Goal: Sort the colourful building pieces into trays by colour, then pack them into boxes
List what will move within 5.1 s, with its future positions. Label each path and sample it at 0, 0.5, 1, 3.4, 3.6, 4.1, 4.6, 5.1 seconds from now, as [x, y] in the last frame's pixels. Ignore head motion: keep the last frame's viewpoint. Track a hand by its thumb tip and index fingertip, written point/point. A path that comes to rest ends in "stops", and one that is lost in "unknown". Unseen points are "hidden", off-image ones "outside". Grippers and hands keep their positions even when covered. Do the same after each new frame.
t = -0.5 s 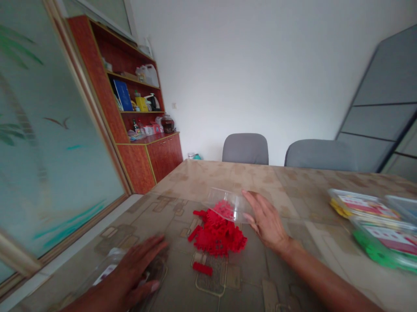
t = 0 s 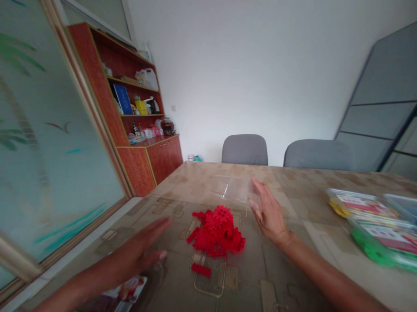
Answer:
clear plastic tray: [231, 191] [220, 192] hidden [210, 178] stops
clear plastic tray: [386, 250] [386, 250] [386, 250] [341, 252] [296, 295] outside [272, 311] [267, 310]
clear lid with red and white label: [390, 237] [390, 237] [390, 237] [337, 237] [292, 278] [277, 307] [272, 306] [270, 307]
green snowflake building pieces: [378, 252] [378, 252] [378, 252] [331, 254] [291, 302] outside [261, 311] [250, 307]
right hand: [251, 198]/[251, 179] [241, 188]/[236, 191] [221, 224]/[220, 207] [349, 221]/[352, 230] [305, 244]/[306, 253] [263, 264]/[270, 280] [249, 270]/[247, 271] [253, 277]/[250, 275]

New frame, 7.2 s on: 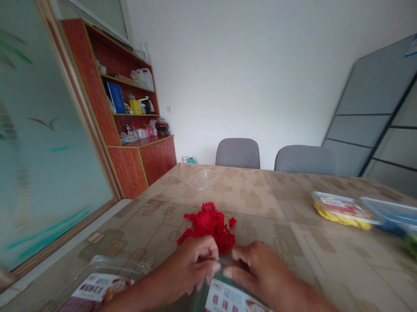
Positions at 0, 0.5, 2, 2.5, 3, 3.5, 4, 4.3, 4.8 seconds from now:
clear plastic tray: [231, 300] [233, 299] [251, 294] [253, 298] [250, 297] [247, 296] [245, 293] [243, 290] [220, 230]
clear lid with red and white label: [233, 299] [233, 294] [247, 282] [251, 292] [268, 286] [216, 292] [113, 239] [138, 225] [138, 225]
green snowflake building pieces: hidden hidden [250, 306] [248, 305] [249, 303] [250, 301] [241, 295] [241, 293] [217, 229]
left hand: [217, 265]/[215, 268] [223, 243]/[221, 251] [227, 294]/[240, 246] outside/[231, 240] unknown
right hand: [224, 274]/[245, 282] [234, 264]/[251, 277] [261, 247]/[268, 256] [267, 260]/[268, 263] [277, 239]/[277, 244] [242, 242]/[239, 252] [262, 263]/[275, 268] [263, 274]/[278, 279] [240, 207]/[245, 222]

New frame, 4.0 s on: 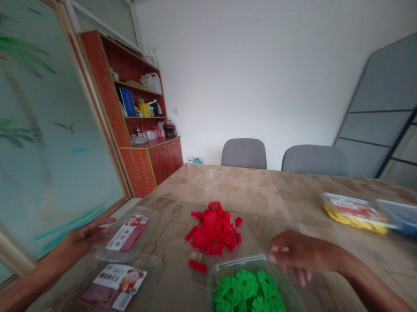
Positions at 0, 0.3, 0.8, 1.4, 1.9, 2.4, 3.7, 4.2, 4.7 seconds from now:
clear plastic tray: [209, 179] [209, 179] [209, 179] [209, 179] [209, 179] [209, 179] [234, 183] stops
clear plastic tray: [251, 289] [249, 287] [226, 228] [194, 200] [193, 195] [188, 172] [208, 177] stops
clear lid with red and white label: [128, 232] [153, 212] stops
green snowflake building pieces: [248, 293] [248, 292] [223, 228] [199, 207] [193, 220] stops
left hand: [115, 230]/[118, 225] [133, 220]/[133, 217] [198, 225]/[207, 202] [183, 205]/[187, 186] [181, 209]/[187, 189] [174, 175]/[171, 168] [209, 186]/[209, 182] stops
right hand: [268, 262]/[281, 268] [269, 272]/[284, 278] [245, 206]/[251, 221] [221, 217]/[225, 205] [222, 205]/[222, 198] [237, 200]/[233, 202] [241, 191]/[240, 186] [242, 196]/[241, 191] [244, 193]/[243, 190]

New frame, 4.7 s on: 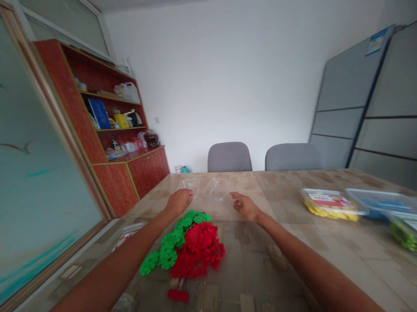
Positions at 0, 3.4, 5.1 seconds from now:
lidded box of lime green pieces: [405, 231] outside outside
left hand: [194, 197]/[193, 194] [200, 311]/[206, 304] outside

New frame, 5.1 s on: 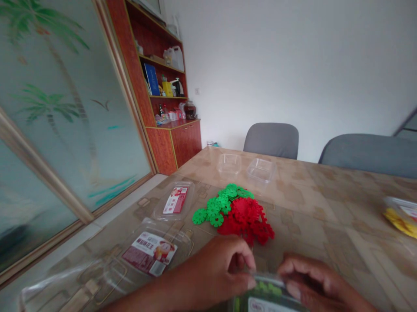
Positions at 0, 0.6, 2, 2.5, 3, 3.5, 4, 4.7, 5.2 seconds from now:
lidded box of lime green pieces: [267, 297] [278, 302] [277, 292] [272, 290] [285, 296] [281, 300] [288, 296] [291, 296] [286, 298]
left hand: [249, 283]/[252, 275] [237, 260]/[244, 258] [243, 267]/[243, 261] [240, 259]/[241, 261] [247, 262]/[243, 255] [256, 280]/[245, 262] [251, 269]/[246, 260] [261, 295]/[244, 261] [266, 289]/[246, 261]

